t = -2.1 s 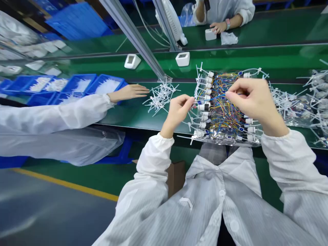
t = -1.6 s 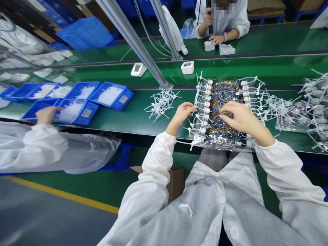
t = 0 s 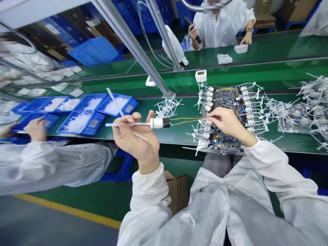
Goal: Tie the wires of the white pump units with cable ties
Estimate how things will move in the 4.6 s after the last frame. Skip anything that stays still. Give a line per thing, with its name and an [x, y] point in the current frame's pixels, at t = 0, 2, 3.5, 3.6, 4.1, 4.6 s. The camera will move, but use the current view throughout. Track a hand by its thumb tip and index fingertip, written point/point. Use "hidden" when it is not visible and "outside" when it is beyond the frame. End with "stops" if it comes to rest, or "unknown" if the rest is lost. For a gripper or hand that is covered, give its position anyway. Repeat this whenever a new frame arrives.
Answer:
white pump unit with wires: [159, 123] [168, 174] [228, 164] stops
left hand: [121, 119]/[132, 124] [116, 221]/[131, 204] [231, 163]/[230, 164] [230, 163]/[229, 165] [231, 160]/[231, 162] [231, 161]/[231, 160]
right hand: [208, 118]/[207, 121] [215, 134]/[209, 140] [237, 163]/[239, 162] [236, 162]/[238, 161] [233, 162]/[234, 164] [234, 162]/[235, 161]

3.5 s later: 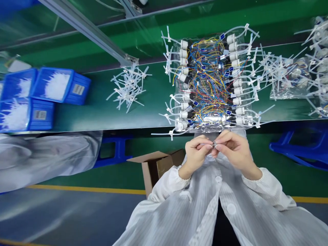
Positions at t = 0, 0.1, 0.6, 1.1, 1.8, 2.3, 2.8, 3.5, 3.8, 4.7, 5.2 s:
white pump unit with wires: [208, 147] [208, 147] [211, 145] [210, 146] [210, 146] [209, 150] [175, 161] [162, 75] [140, 81] [152, 65] [129, 66]
left hand: [212, 145]/[212, 145] [210, 145]/[211, 145] [212, 141]/[212, 142] [213, 141]/[213, 141] [214, 144]/[213, 141] [213, 148]/[214, 146] [158, 175]/[162, 170] [154, 62]/[156, 70] [82, 8]/[108, 47] outside/[113, 21] outside/[69, 3]
right hand: [215, 146]/[218, 145] [215, 145]/[218, 144] [213, 144]/[214, 146] [214, 144]/[216, 142] [215, 145]/[218, 143] [214, 148]/[216, 148] [215, 166]/[218, 164] [191, 47]/[196, 52] [185, 40]/[184, 43] [205, 109]/[210, 110] [188, 91]/[186, 93]

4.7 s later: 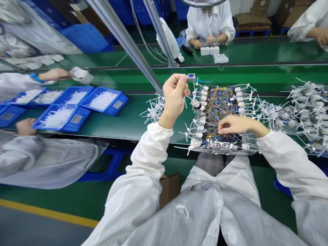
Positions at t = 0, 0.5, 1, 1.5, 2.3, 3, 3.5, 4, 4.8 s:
white pump unit with wires: [196, 104] [186, 103] [181, 105] [193, 106] [199, 112] [201, 114] stops
white pump unit with wires: hidden hidden hidden hidden hidden hidden [202, 107] [202, 107] [175, 88]
left hand: [188, 69]/[183, 83] [168, 61]/[171, 78] [161, 64]/[165, 80] [181, 66]/[182, 80] [189, 102]/[189, 104] [202, 113]/[205, 114] [186, 102]/[187, 101] [193, 105]/[193, 103] [165, 79]/[150, 67]
right hand: [219, 133]/[222, 135] [205, 118]/[202, 120] [208, 102]/[205, 103] [216, 82]/[210, 88] [215, 106]/[219, 109] [209, 111]/[210, 111] [208, 115]/[208, 116] [209, 109]/[209, 111] [205, 96]/[204, 97]

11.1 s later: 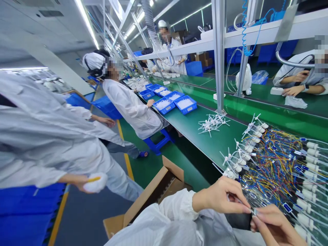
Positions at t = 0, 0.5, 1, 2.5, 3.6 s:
white pump unit with wires: [243, 216] [236, 217] [250, 168] [257, 142] [253, 149]
left hand: [254, 226]/[245, 210] [246, 230]/[241, 218] [230, 162]/[231, 160] [249, 139]/[250, 139] [254, 129]/[255, 130]

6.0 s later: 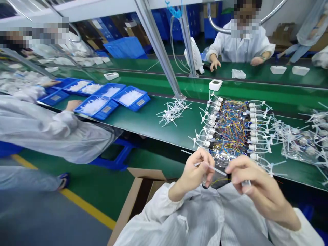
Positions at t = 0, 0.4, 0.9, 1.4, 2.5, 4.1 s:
white pump unit with wires: [206, 180] [222, 180] [222, 176] [223, 175] [223, 174] [211, 151]
left hand: [208, 165]/[205, 165] [233, 170]/[227, 179] [232, 172]/[231, 176] [229, 165]/[227, 167] [227, 170]/[227, 170] [209, 157]/[209, 154]
right hand: [243, 186]/[234, 183] [237, 179]/[232, 175] [234, 178]/[235, 173] [235, 169]/[236, 165] [231, 173]/[233, 173] unknown

